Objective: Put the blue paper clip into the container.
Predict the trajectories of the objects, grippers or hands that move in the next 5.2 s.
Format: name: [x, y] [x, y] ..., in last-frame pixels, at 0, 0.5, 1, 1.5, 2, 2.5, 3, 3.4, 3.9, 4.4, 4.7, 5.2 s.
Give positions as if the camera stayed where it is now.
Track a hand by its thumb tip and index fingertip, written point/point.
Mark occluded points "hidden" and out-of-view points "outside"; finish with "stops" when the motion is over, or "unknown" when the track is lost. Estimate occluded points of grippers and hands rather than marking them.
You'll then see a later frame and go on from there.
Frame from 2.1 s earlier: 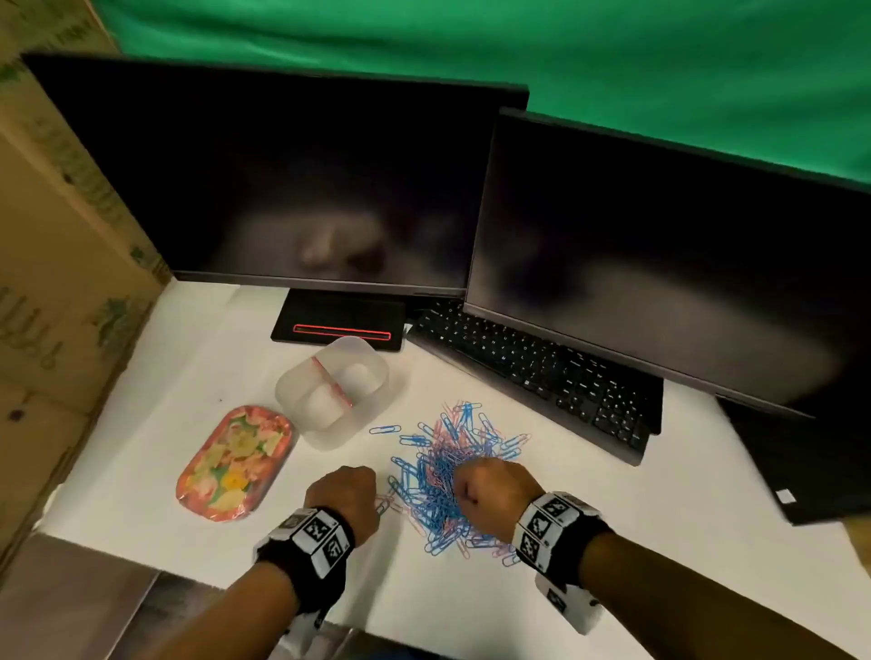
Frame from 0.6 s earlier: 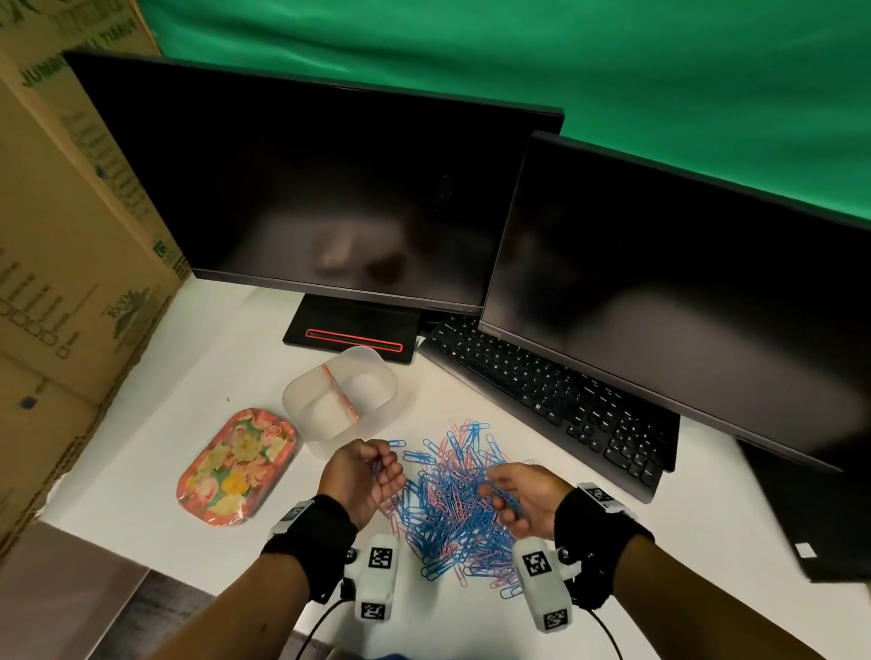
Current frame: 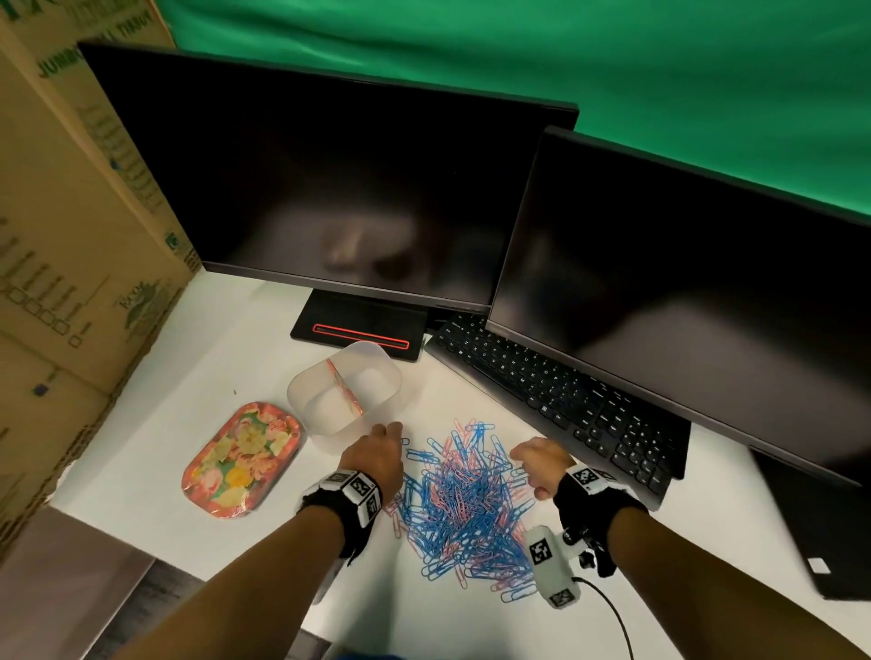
bunch of blue paper clips: hidden hidden [399, 450] [380, 442] [358, 431] [318, 408] stops
bunch of blue paper clips: hidden hidden hidden [515, 457] [433, 415] [398, 415] [364, 416] [336, 416] stops
bunch of blue paper clips: hidden hidden hidden hidden hidden hidden hidden hidden hidden [489, 472] [516, 489] [465, 524]
left hand: [391, 459]/[394, 428] [395, 453]/[397, 453] [404, 436]/[411, 439] [418, 451]/[417, 452] [363, 419]/[373, 411] [311, 370]/[315, 376] [390, 426]/[395, 426] [435, 483]/[410, 490] [412, 478]/[413, 461] [406, 438]/[414, 441] [401, 428]/[408, 439] [400, 460]/[386, 484]
right hand: [514, 455]/[513, 458] [508, 450]/[502, 437] [503, 442]/[508, 449] [500, 439]/[499, 441] [421, 399]/[410, 402] [335, 371]/[327, 372] [484, 431]/[471, 431] [451, 526]/[445, 520] [440, 548]/[442, 557] [493, 449]/[490, 449] [508, 458]/[504, 468] [454, 535]/[451, 537]

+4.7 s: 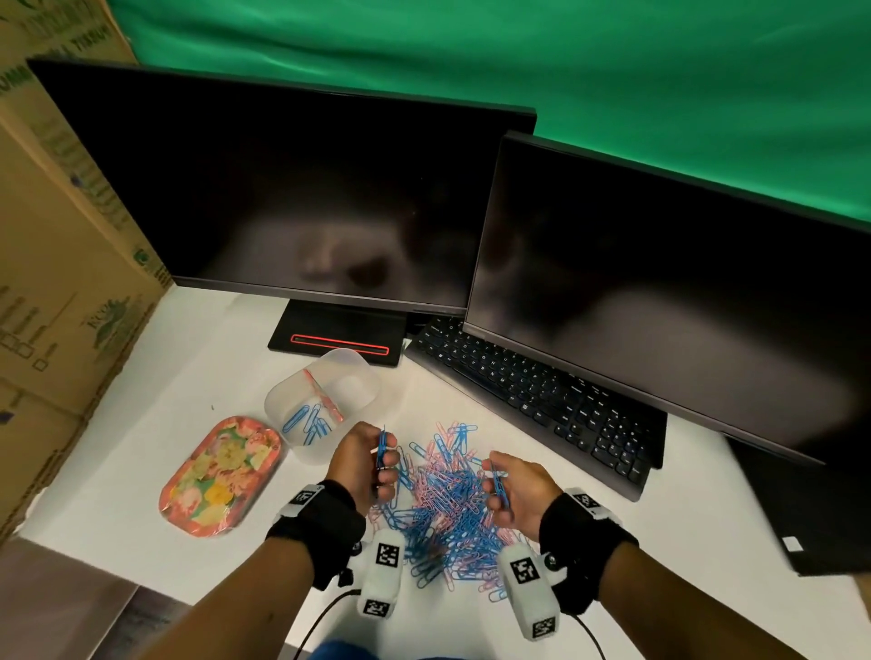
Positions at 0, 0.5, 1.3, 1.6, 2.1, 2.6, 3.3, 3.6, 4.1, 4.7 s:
bunch of blue paper clips: [381, 450] hidden hidden [373, 487] hidden hidden hidden hidden hidden hidden
bunch of blue paper clips: [499, 489] [449, 527] hidden hidden [355, 407] hidden hidden hidden hidden hidden
left hand: [382, 435]/[389, 445] [383, 467]/[369, 492] [388, 529]/[389, 533] [379, 504]/[388, 509] [295, 377]/[299, 387] [287, 379]/[280, 388] [349, 410]/[360, 411] [385, 495]/[376, 488] [391, 488]/[389, 487] [386, 462]/[387, 469]
right hand: [490, 458]/[486, 468] [439, 538]/[436, 541] [433, 558]/[435, 556] [432, 523]/[429, 527] [352, 395]/[352, 403] [302, 387]/[298, 401] [414, 411]/[408, 422] [440, 496]/[432, 502] [407, 511]/[400, 504] [437, 470]/[443, 473]

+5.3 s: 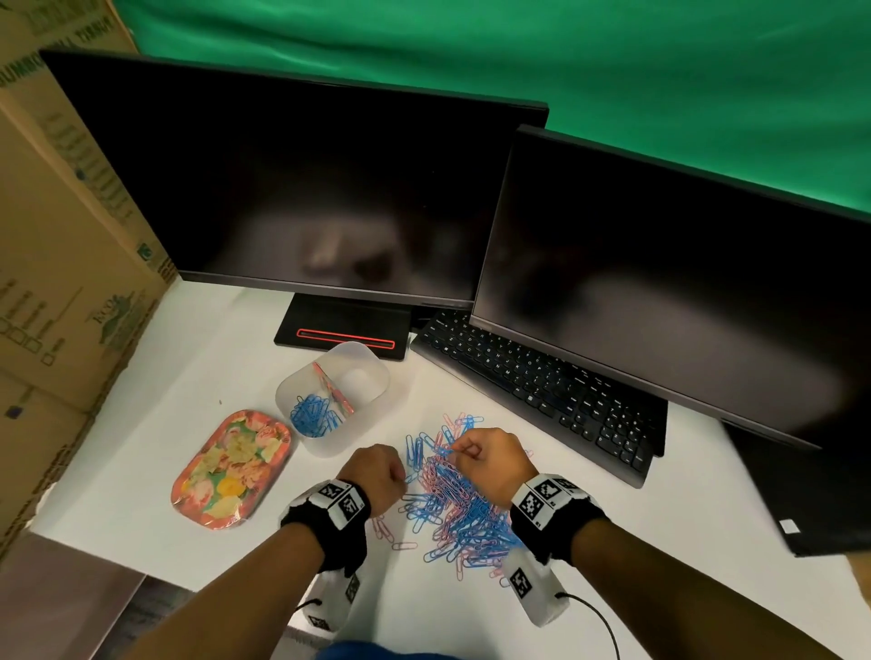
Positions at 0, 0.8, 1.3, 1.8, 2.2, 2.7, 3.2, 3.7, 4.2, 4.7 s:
bunch of blue paper clips: hidden hidden hidden hidden hidden hidden hidden [408, 454] [372, 440] [332, 424]
left hand: [401, 479]/[403, 478] [307, 397]/[311, 390] [412, 443]/[404, 440] [410, 445]/[398, 446] [410, 448]/[411, 429] [407, 455]/[417, 451] [409, 496]/[416, 501] [418, 460]/[432, 455] [404, 451]/[422, 448] [335, 404]/[346, 393]
right hand: [452, 454]/[450, 454] [335, 391]/[325, 384] [466, 436]/[454, 441] [505, 457]/[493, 462] [541, 468]/[521, 467] [539, 496]/[530, 501] [533, 485]/[528, 485] [521, 460]/[513, 446] [518, 456]/[514, 458] [401, 404]/[386, 397]

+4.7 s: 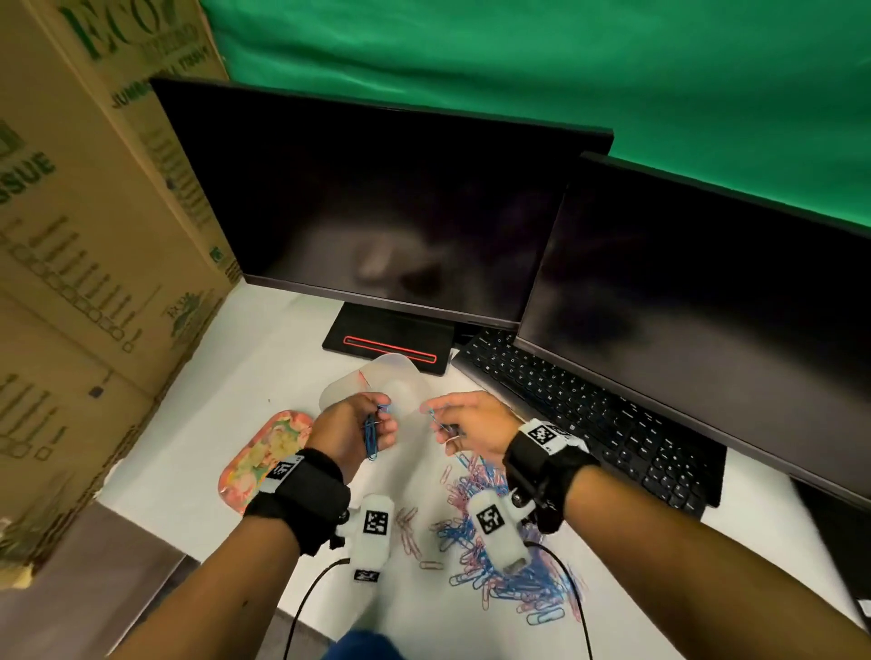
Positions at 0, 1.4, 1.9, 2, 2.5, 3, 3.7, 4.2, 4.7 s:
left hand: [374, 414]/[386, 405] [468, 554]/[467, 557] [453, 564]/[450, 560] [450, 567]/[451, 566] [452, 532]/[475, 529] [459, 494]/[470, 500] [546, 580]/[550, 582] [535, 561]/[537, 548] [538, 560]/[537, 553]
right hand: [438, 421]/[424, 412] [549, 602]/[538, 600] [555, 628]/[545, 622] [559, 627]/[548, 616] [570, 633]/[551, 604] [564, 568]/[558, 565] [605, 507]/[622, 520] [612, 512]/[614, 527] [592, 573]/[590, 569]

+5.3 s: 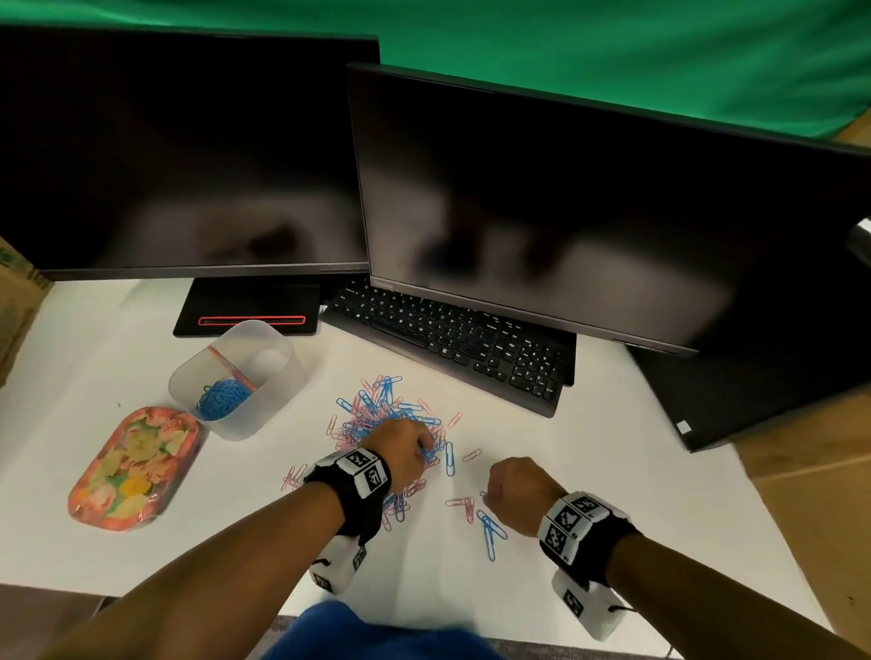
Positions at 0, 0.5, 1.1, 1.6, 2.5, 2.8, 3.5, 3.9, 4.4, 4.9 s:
left hand: [415, 449]/[430, 442] [409, 448]/[421, 437] [270, 370]/[285, 366] [192, 390]/[197, 395] [359, 448]/[368, 453] [378, 493]/[373, 488] [384, 466]/[388, 466] [363, 462]/[377, 457] [373, 440]/[381, 447] [376, 422]/[388, 423]
right hand: [487, 489]/[494, 489] [494, 518]/[483, 516] [339, 395]/[328, 389] [201, 354]/[206, 362] [429, 442]/[423, 454] [411, 514]/[388, 507] [437, 459]/[433, 458] [426, 447]/[415, 440] [432, 453]/[434, 450] [416, 437]/[416, 433]

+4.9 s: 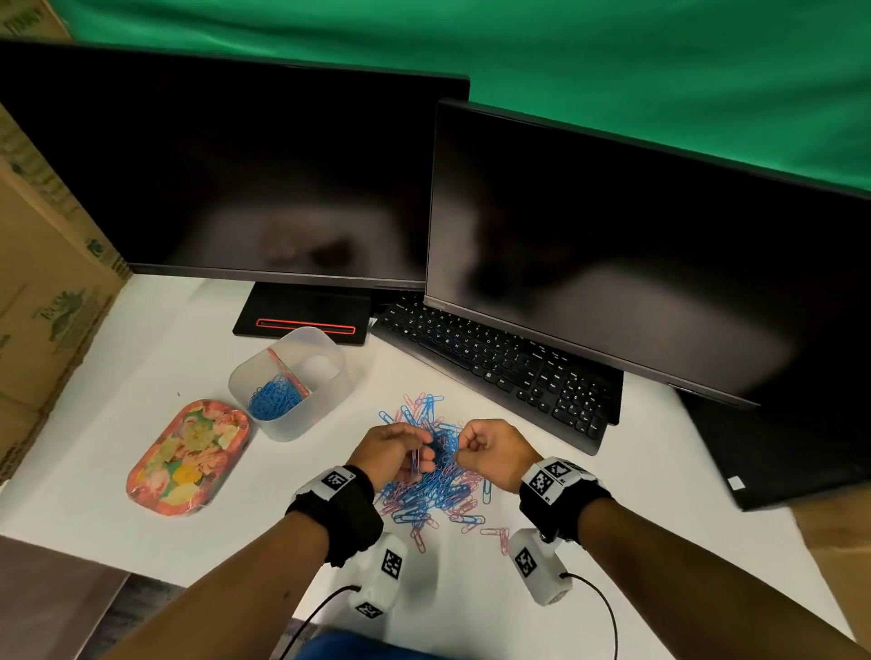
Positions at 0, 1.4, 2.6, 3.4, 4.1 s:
bunch of blue paper clips: [415, 460] [391, 424] hidden hidden hidden
left hand: [420, 440]/[431, 442] [394, 396]/[422, 410] [410, 498]/[409, 495] [366, 430]/[376, 426] [257, 372]/[248, 379]
right hand: [457, 459]/[459, 456] [400, 442]/[393, 432] [454, 489]/[445, 482] [442, 434]/[442, 429] [274, 365]/[263, 359]

